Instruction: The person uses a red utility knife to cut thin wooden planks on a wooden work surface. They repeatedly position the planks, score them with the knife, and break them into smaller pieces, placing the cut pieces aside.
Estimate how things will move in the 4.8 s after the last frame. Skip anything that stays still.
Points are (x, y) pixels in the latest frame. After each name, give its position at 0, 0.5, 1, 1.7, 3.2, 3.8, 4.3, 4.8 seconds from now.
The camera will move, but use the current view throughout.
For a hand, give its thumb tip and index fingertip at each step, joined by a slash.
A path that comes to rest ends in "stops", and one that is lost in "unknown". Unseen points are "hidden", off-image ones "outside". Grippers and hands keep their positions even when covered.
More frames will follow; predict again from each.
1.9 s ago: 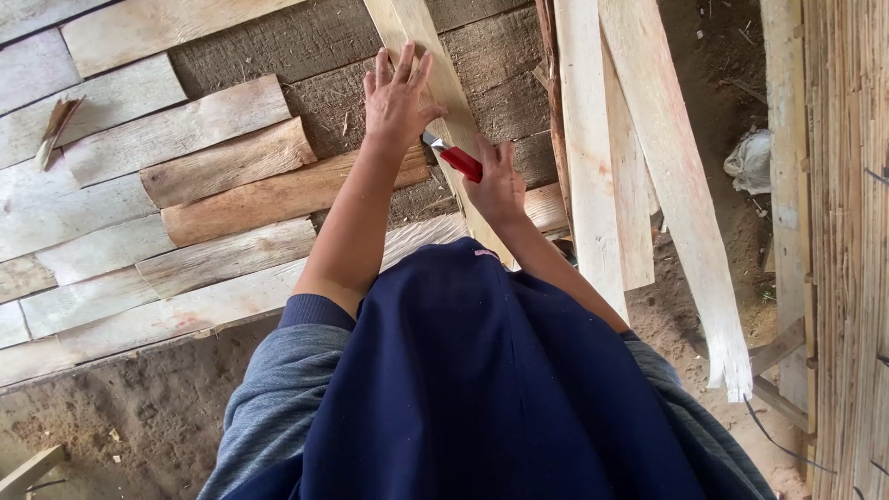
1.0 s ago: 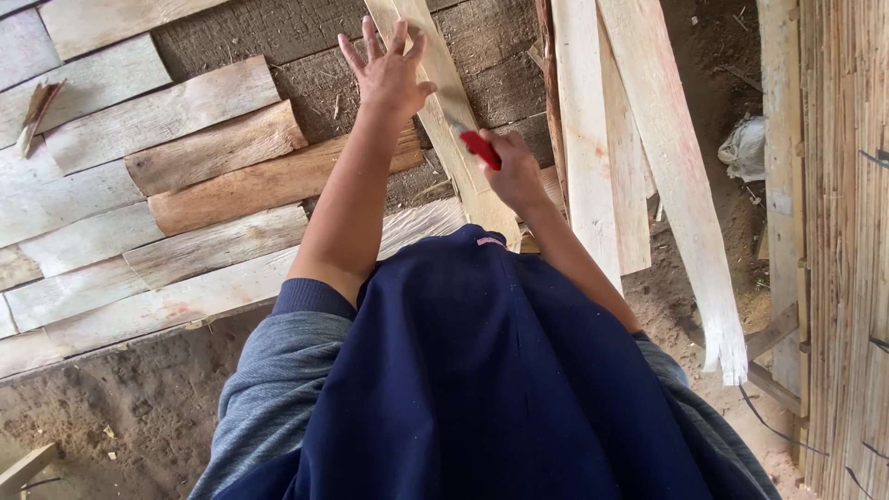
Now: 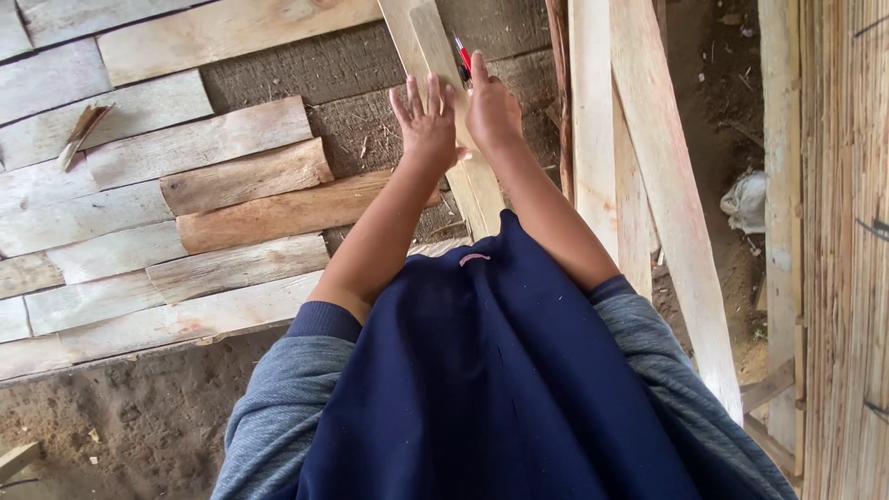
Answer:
red utility knife: (464, 60) (466, 83) (477, 114) (490, 147) (512, 219) (491, 140) (459, 69) (487, 153)
narrow wooden guide strip: (442, 69) (440, 74) (448, 85) (456, 100) (469, 131) (451, 100) (443, 87) (453, 102)
left hand: (468, 153)/(449, 84) (465, 150)/(448, 83) (473, 163)/(449, 89) (476, 179)/(456, 103) (490, 206)/(465, 122) (483, 198)/(460, 122) stops
right hand: (476, 106)/(479, 52) (480, 122)/(481, 82) (487, 155)/(491, 111) (509, 187)/(502, 146) (530, 257)/(524, 227) (496, 174)/(500, 138) (478, 109)/(475, 66) (501, 193)/(500, 155)

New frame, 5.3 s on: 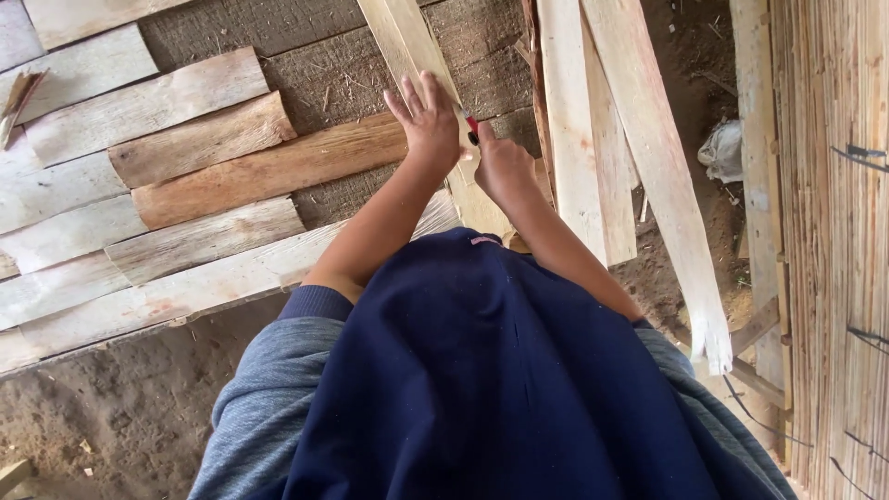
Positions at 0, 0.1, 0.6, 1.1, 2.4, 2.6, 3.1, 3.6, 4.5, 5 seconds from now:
red utility knife: (472, 126) (478, 138) (493, 180) (499, 194) (513, 173) (521, 177) (457, 127) (464, 106) (467, 125) (448, 138)
narrow wooden guide strip: (428, 58) (431, 62) (445, 85) (443, 93) (428, 73) (397, 78) (408, 72) (430, 55) stops
wide pale veneer plank: (426, 92) (426, 92) (426, 92) (426, 92) (423, 98) (380, 86) (391, 97) (390, 97) (384, 85) (392, 72)
left hand: (450, 152)/(436, 79) (464, 157)/(438, 78) (476, 169)/(440, 91) (470, 169)/(436, 82) (381, 59)/(382, 54) (310, 30)/(313, 30) (351, 58)/(353, 66) (349, 51)/(348, 45) (370, 60)/(370, 60) (382, 61)/(383, 70)
right hand: (492, 161)/(485, 137) (498, 171)/(487, 141) (514, 216)/(505, 186) (519, 227)/(511, 202) (529, 197)/(524, 185) (537, 202)/(531, 183) (463, 151)/(475, 141) (450, 136)/(452, 131) (442, 152)/(450, 128) (447, 148)/(454, 138)

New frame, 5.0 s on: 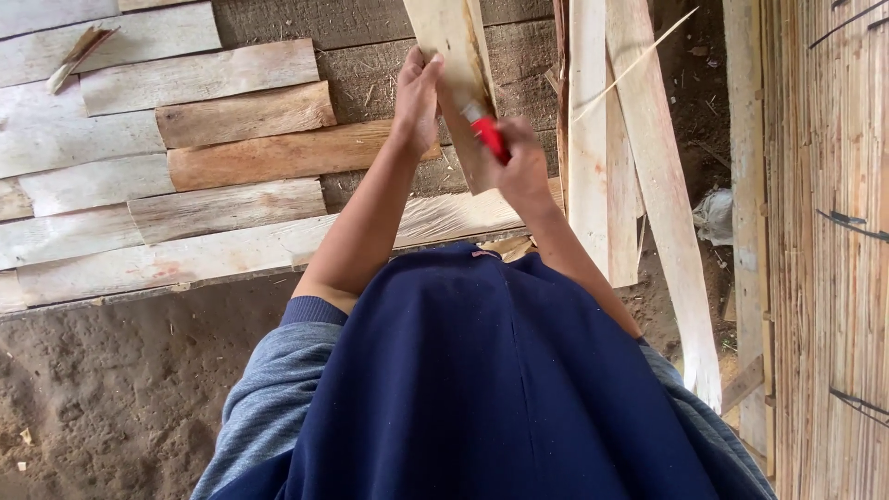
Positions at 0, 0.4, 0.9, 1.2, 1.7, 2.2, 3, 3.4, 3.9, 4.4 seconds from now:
red utility knife: (488, 135) (511, 122) (503, 113) (552, 73) (484, 127) (487, 136) (454, 163) (432, 176) stops
narrow wooden guide strip: (481, 56) (479, 76) (479, 65) (550, 26) (472, 64) (479, 71) (434, 77) (413, 85) (421, 86) (423, 87)
wide pale veneer plank: (453, 62) (439, 74) (427, 71) (379, 53) (384, 97) (387, 88) (402, 87) stops
left hand: (440, 58)/(439, 66) (425, 73)/(425, 77) (420, 84)/(412, 82) (426, 83)/(413, 73) (434, 100)/(437, 107) (432, 89)/(429, 97) (401, 86)/(403, 70) (402, 93)/(404, 67) (419, 95)/(414, 65) (429, 105)/(421, 64)
right hand: (485, 144)/(492, 136) (504, 138)/(504, 130) (497, 147)/(510, 134) (544, 91)/(564, 81) (475, 146)/(496, 125) (475, 147)/(501, 130) (452, 177)/(471, 134) (436, 189)/(452, 140) (436, 188)/(453, 138) (440, 181)/(453, 139)

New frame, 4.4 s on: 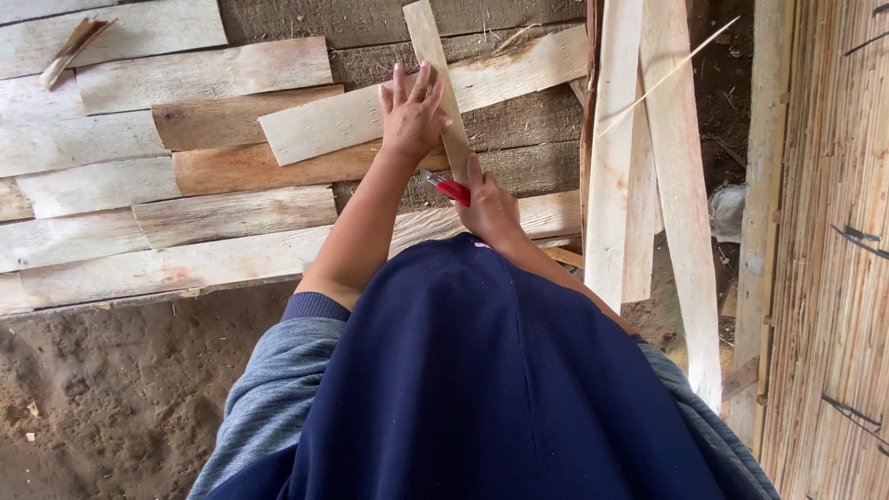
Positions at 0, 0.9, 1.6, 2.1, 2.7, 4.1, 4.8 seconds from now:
red utility knife: (450, 189) (488, 146) (463, 146) (494, 95) (456, 90) (454, 87) (471, 119)
left hand: (448, 118)/(441, 74) (449, 124)/(443, 74) (432, 125)/(442, 75) (449, 135)/(443, 75) (443, 127)/(441, 69) (447, 134)/(441, 84) (447, 135)/(441, 84)
right hand: (456, 198)/(472, 155) (480, 163)/(490, 154) (459, 163)/(468, 148) (484, 109)/(492, 107) (462, 128)/(463, 68) (469, 118)/(460, 76) (476, 147)/(478, 109)

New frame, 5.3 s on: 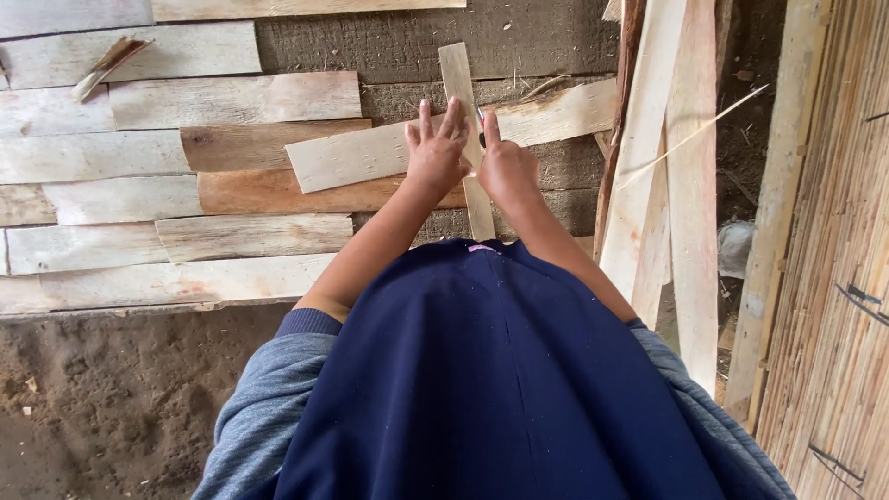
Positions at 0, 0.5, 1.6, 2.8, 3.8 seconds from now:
red utility knife: (482, 129) (482, 130) (491, 185) (489, 183) (551, 206)
narrow wooden guide strip: (468, 142) (467, 142) (468, 151) (469, 147) (511, 130)
wide pale veneer plank: (442, 137) (442, 137) (442, 137) (442, 137) (399, 192)
left hand: (469, 173)/(468, 124) (468, 173)/(467, 125) (469, 174)/(468, 125) (468, 174)/(468, 124) (438, 161)/(449, 104)
right hand: (493, 159)/(492, 114) (492, 164)/(487, 118) (503, 212)/(500, 173) (504, 217)/(498, 177) (490, 213)/(515, 171)

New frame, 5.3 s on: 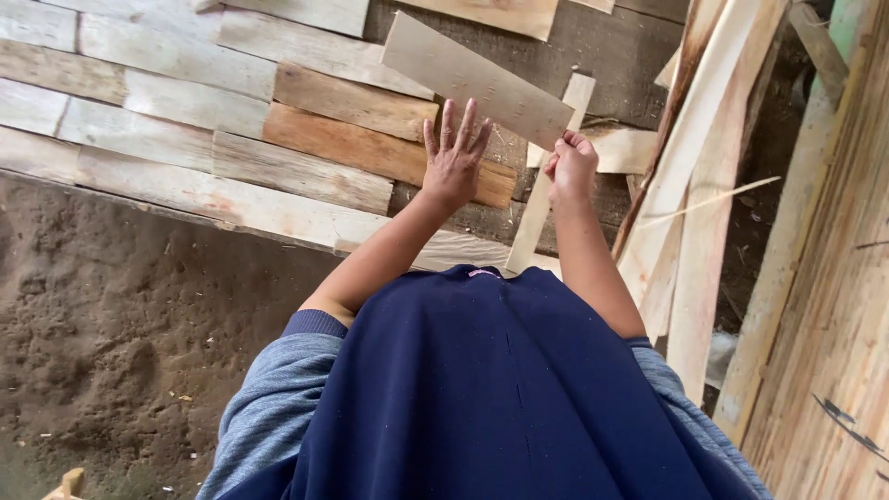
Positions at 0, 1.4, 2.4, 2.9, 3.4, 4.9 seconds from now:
wide pale veneer plank: (478, 83) outside outside outside outside outside
left hand: (474, 170)/(489, 125) (432, 47)/(392, 32) (439, 61)/(414, 32) (439, 61)/(414, 30) (440, 65)/(413, 30) (454, 46)/(432, 17)
right hand: (560, 141)/(563, 136) (502, 92)/(511, 31) (508, 87)/(530, 51) (508, 82)/(527, 48) (509, 80)/(527, 48) (518, 72)/(532, 43)

